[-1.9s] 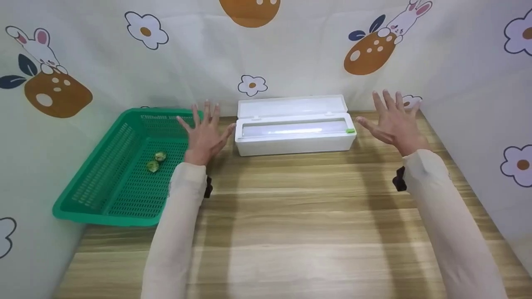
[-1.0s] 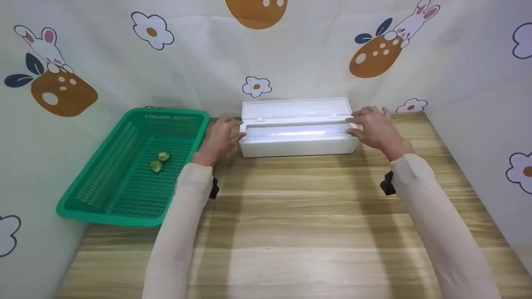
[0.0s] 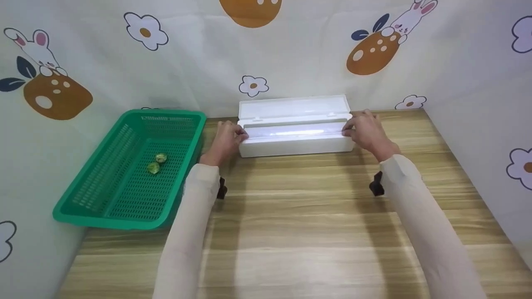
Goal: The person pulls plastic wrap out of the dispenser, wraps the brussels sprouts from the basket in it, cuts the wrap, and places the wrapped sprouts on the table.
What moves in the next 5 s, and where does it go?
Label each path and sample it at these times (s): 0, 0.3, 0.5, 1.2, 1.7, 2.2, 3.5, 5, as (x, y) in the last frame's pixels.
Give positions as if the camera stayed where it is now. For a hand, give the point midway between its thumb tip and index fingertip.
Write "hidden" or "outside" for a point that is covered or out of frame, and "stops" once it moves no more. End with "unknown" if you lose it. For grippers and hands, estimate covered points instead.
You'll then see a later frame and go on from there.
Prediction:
clear plastic wrap sheet: (295, 133) (295, 132) (295, 131) (296, 127) (294, 127) (294, 124) (295, 108) (296, 88)
left hand: (244, 139) (243, 136) (243, 133) (243, 125) (246, 125) (243, 120) (235, 94) (226, 58)
right hand: (341, 137) (341, 135) (341, 130) (341, 119) (338, 119) (339, 114) (349, 86) (361, 48)

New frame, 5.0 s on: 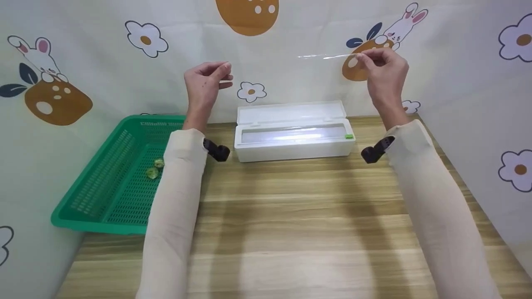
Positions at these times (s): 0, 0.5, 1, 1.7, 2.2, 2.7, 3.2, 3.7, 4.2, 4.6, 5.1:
clear plastic wrap sheet: (293, 94) (294, 90) (295, 93) (297, 106) (298, 122) (300, 137) (300, 162) (299, 176) stops
left hand: (225, 65) (224, 57) (224, 64) (224, 88) (226, 113) (232, 141) (245, 184) (249, 212) (249, 218) (248, 222) (246, 224)
right hand: (355, 55) (360, 48) (361, 55) (368, 81) (374, 108) (373, 131) (360, 171) (358, 203) (352, 212) (351, 218) (353, 220)

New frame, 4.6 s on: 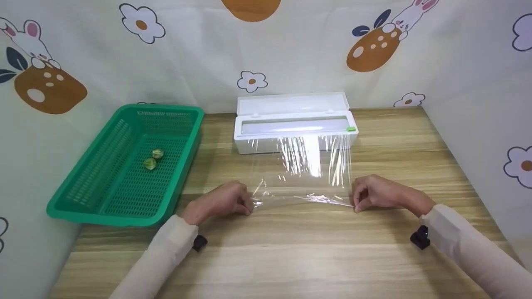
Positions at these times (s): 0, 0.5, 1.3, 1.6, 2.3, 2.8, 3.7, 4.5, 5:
left hand: (247, 215) (246, 217) (248, 211) (251, 212) (248, 212) (234, 186) (176, 137) (149, 128) (144, 145)

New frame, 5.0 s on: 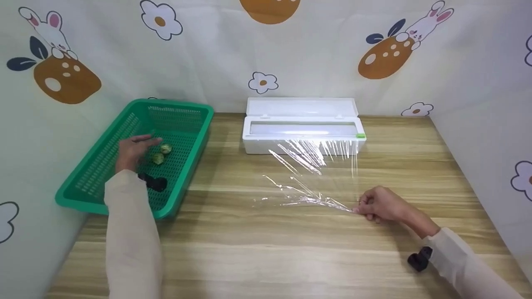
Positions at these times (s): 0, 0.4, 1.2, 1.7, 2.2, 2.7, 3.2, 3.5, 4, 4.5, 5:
green brussels sprout: (165, 149) (165, 149) (164, 148) (183, 111) (232, 123) (285, 154) (310, 179) (314, 188) (313, 194) (315, 194) (316, 199)
left hand: (153, 140) (157, 155) (155, 143) (178, 111) (226, 125) (279, 158) (304, 183) (307, 190) (306, 195) (307, 195) (289, 196)

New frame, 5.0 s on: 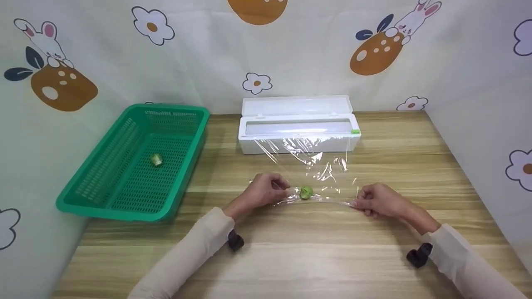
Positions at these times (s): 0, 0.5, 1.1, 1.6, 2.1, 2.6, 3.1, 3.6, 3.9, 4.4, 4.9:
green brussels sprout: (306, 193) (306, 193) (306, 193) (306, 193) (306, 193) (306, 193) (309, 204) (307, 197) (305, 187) (302, 192) (302, 192)
left hand: (286, 194) (260, 212) (256, 214) (254, 212) (250, 213) (251, 212) (255, 205) (272, 202) (277, 200) (270, 202) (250, 208)
right hand: (353, 209) (357, 199) (359, 186) (344, 205) (343, 208) (337, 201) (314, 207) (303, 202) (301, 190) (309, 189) (338, 203)

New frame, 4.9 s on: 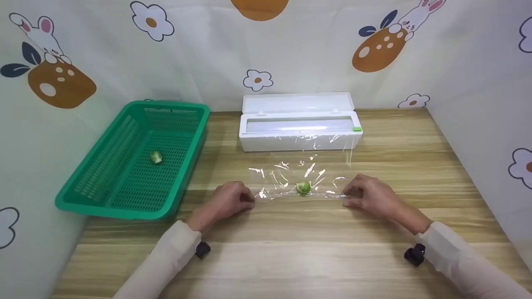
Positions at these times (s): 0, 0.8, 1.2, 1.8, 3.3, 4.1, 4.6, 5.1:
green brussels sprout: (303, 188) (303, 188) (303, 188) (303, 188) (304, 175) stops
left hand: (252, 206) (250, 208) (248, 205) (248, 204) (246, 177) (269, 175) (295, 184) (296, 181)
right hand: (340, 201) (346, 205) (346, 204) (345, 205) (342, 180) (327, 174) (306, 180) (302, 180)

